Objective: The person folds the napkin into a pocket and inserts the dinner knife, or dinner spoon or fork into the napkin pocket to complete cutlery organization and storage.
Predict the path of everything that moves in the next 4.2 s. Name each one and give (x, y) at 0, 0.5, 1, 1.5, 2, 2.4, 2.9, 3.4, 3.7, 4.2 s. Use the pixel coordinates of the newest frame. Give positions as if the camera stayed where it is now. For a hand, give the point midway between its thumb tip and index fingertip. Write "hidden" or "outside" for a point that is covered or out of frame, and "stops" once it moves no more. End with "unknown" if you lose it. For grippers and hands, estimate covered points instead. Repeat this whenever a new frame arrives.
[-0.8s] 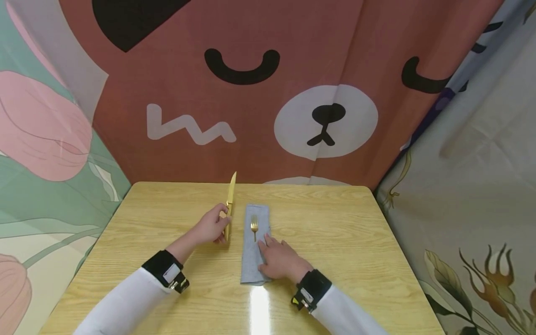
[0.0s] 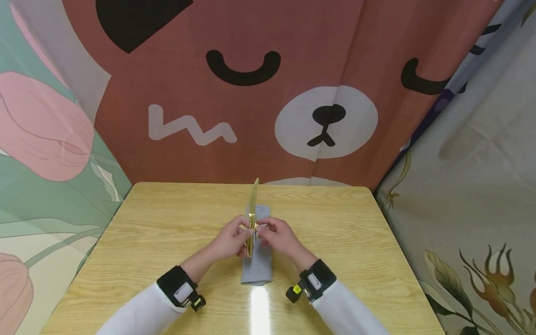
gold dinner knife: (252, 219) (259, 225) (261, 230) (263, 231) (269, 232) (272, 232) (273, 231) (275, 226) (276, 214) (272, 200)
left hand: (254, 232) (261, 239) (262, 246) (265, 248) (272, 276) (272, 273) (269, 266) (270, 270) stops
right hand: (258, 227) (261, 223) (264, 219) (267, 211) (271, 211) (271, 212) (273, 212) (276, 206) (278, 197) (275, 185)

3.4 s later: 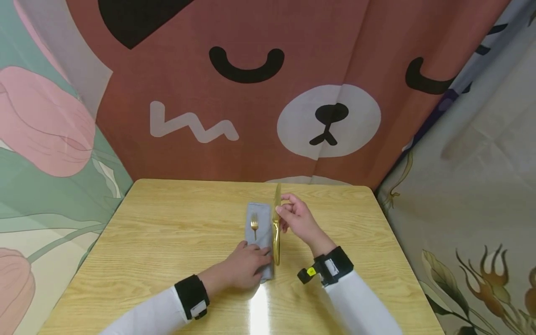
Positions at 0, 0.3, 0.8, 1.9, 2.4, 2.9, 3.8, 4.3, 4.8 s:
gold dinner knife: (276, 224) (278, 212) (274, 199) (272, 197) (271, 204) (268, 210) (265, 223) (264, 230) (263, 234)
left hand: (271, 268) (271, 269) (273, 269) (276, 276) (278, 282) unknown
right hand: (277, 204) (280, 195) (277, 184) (278, 183) (274, 192) (271, 201) (268, 213) (268, 219) (267, 226)

